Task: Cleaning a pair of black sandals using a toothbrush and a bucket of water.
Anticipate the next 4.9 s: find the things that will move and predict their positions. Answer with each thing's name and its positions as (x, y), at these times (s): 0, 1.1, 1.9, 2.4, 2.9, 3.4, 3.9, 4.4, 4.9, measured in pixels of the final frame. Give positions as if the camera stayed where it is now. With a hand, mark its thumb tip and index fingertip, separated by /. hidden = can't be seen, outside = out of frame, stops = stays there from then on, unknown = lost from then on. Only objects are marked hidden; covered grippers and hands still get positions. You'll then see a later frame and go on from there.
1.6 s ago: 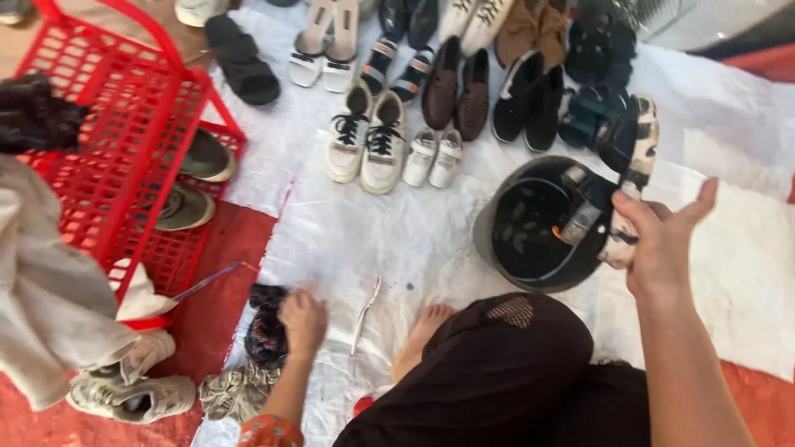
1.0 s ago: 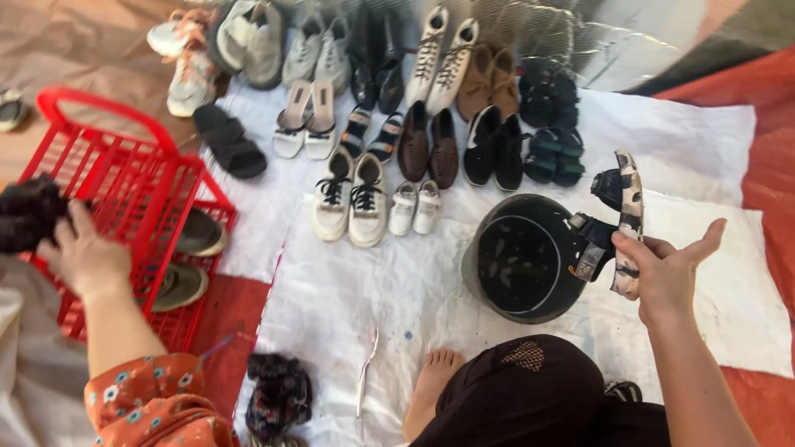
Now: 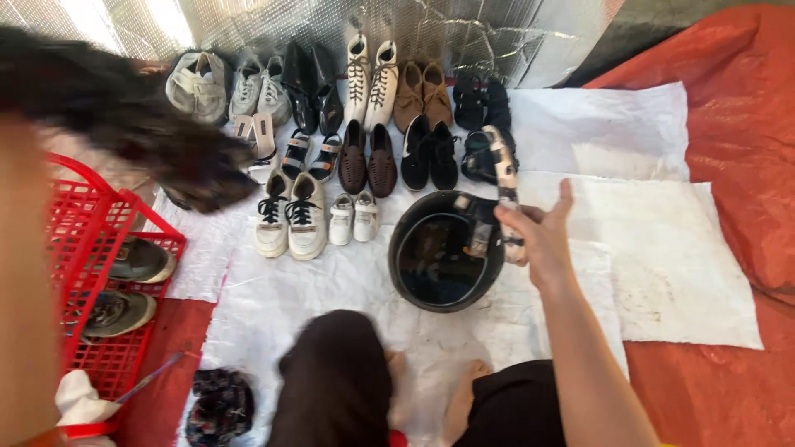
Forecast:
black strap sandal with camouflage sole: (497, 199) (489, 235) (490, 250) (478, 214) (524, 179) (487, 184) (512, 173) (516, 170) (592, 146)
dark patterned cloth: hidden (437, 214) (446, 203) (396, 186) (456, 221) (469, 237) (484, 224) (447, 205) (518, 236)
right hand: (497, 207)/(566, 185) (497, 231)/(516, 182) (503, 231)/(481, 197) (508, 216)/(465, 194) (550, 201)/(532, 175) (504, 215)/(490, 199) (519, 213)/(512, 184) (541, 188)/(525, 157) (597, 180)/(561, 147)

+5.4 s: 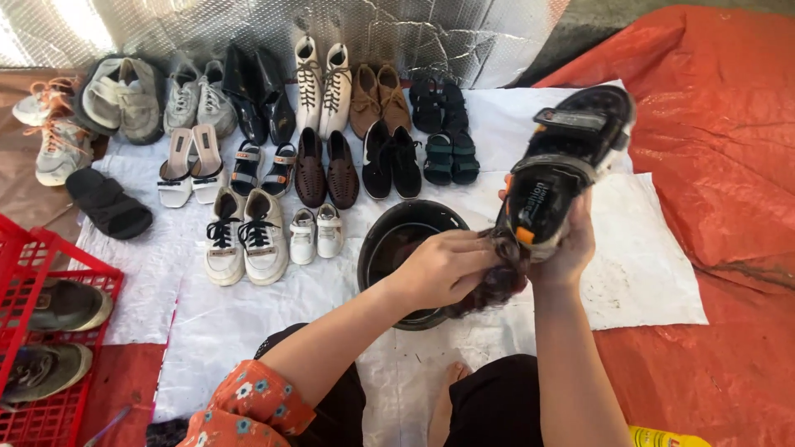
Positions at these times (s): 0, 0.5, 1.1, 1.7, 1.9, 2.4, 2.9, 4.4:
black strap sandal with camouflage sole: (565, 168) (550, 169) (488, 170) (568, 171) (548, 174) (506, 174) (452, 247) (463, 205)
dark patterned cloth: (494, 273) (490, 268) (430, 250) (439, 251) (428, 214) (446, 216) (398, 190) (428, 245)
left hand: (490, 262)/(501, 262) (466, 233)/(481, 220) (497, 286)/(490, 228) (460, 233)/(451, 234) (431, 194)/(439, 192) (458, 231)/(452, 239) (378, 173)/(387, 165) (430, 200)/(426, 158)
right hand: (574, 198)/(573, 155) (559, 185)/(573, 157) (501, 191)/(515, 150) (585, 194)/(548, 161) (558, 196)/(525, 170) (522, 190)/(522, 158) (471, 224)/(458, 188) (449, 227)/(452, 187)

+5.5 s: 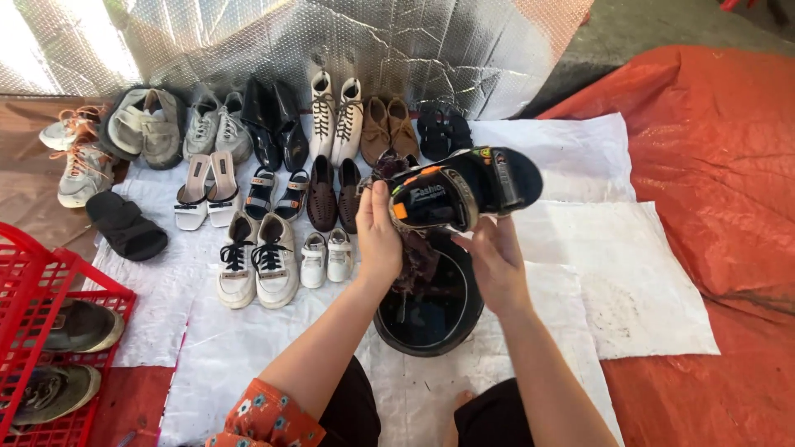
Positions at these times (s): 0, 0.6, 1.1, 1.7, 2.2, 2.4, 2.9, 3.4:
black strap sandal with camouflage sole: (466, 190) (537, 213) (474, 251) (467, 261) (539, 239) (564, 246) (493, 271) (575, 256)
dark patterned cloth: (407, 242) (467, 275) (421, 239) (421, 300) (450, 320) (452, 312) (417, 248) (522, 344)
left hand: (381, 190)/(397, 184) (477, 235)/(464, 234) (411, 189)/(419, 188) (456, 229)/(459, 227) (499, 285)/(491, 276) (478, 247)/(493, 250) (486, 248)/(462, 223) (527, 307)/(523, 295)
right hand: (482, 236)/(486, 195) (546, 219)/(543, 217) (481, 235)/(481, 207) (472, 238)/(445, 224) (566, 229)/(546, 207) (561, 223)/(552, 193) (501, 239)/(490, 205) (554, 215)/(552, 177)

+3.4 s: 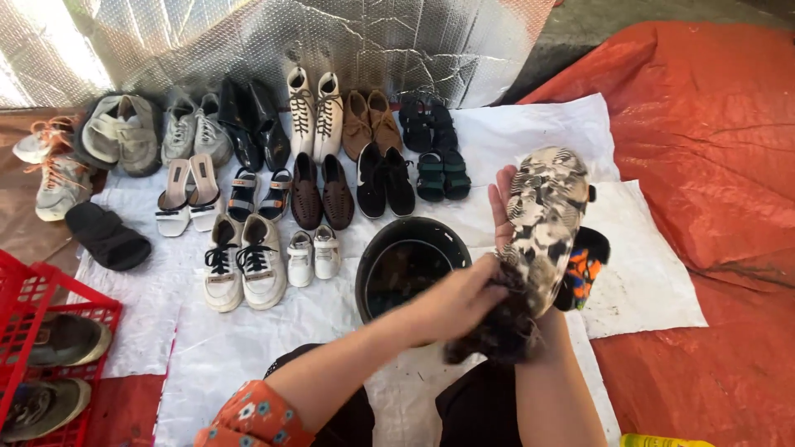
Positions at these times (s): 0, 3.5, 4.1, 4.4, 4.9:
black strap sandal with camouflage sole: (549, 236) (505, 263) (484, 263) (478, 266) (500, 262)
right hand: (526, 197)/(523, 158) (528, 253)/(535, 242) (501, 250)/(510, 229) (492, 255)/(503, 227) (546, 225)/(511, 206)

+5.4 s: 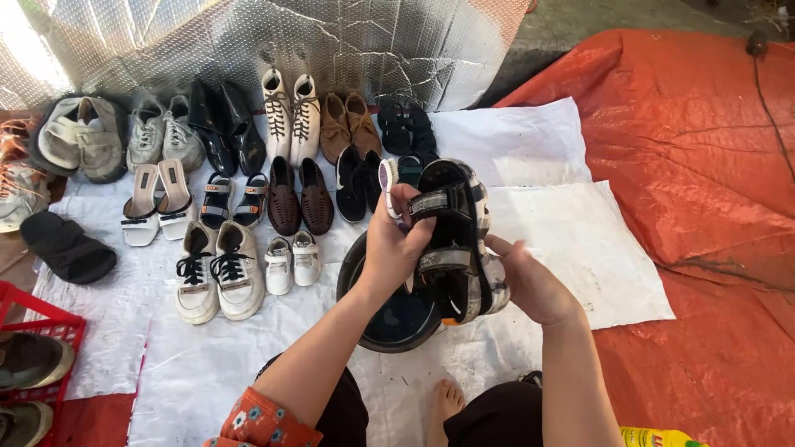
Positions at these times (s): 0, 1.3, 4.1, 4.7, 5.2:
black strap sandal with camouflage sole: (457, 240) (521, 216) (458, 216) (447, 226) (454, 228)
dark patterned cloth: hidden hidden (394, 258) (401, 306) (361, 259)
left hand: (431, 214)/(417, 194) (238, 396)/(233, 416) (353, 180)/(335, 184) (428, 210)/(403, 145) (370, 197)/(388, 197)
right hand: (514, 235)/(466, 234) (540, 261)/(478, 223) (478, 229)/(451, 232) (487, 245)/(433, 245) (517, 213)/(433, 236)

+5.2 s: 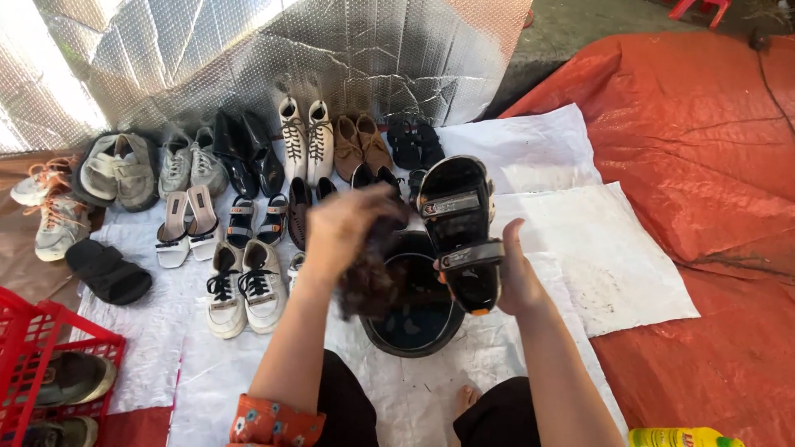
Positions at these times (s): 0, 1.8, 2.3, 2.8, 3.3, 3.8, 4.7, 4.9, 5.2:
black strap sandal with camouflage sole: (460, 233) (447, 222) (445, 220) (449, 206) (433, 223) (447, 231) (415, 241) (423, 239) (415, 235)
dark patterned cloth: (370, 261) hidden hidden hidden outside stops
right hand: (518, 216)/(441, 243) (479, 217)/(429, 235) (474, 219)/(425, 229) (465, 223)/(442, 211) (456, 247)/(430, 226) (447, 257)/(435, 235) (410, 259)/(407, 246) (432, 244)/(409, 245) (439, 227)/(404, 236)

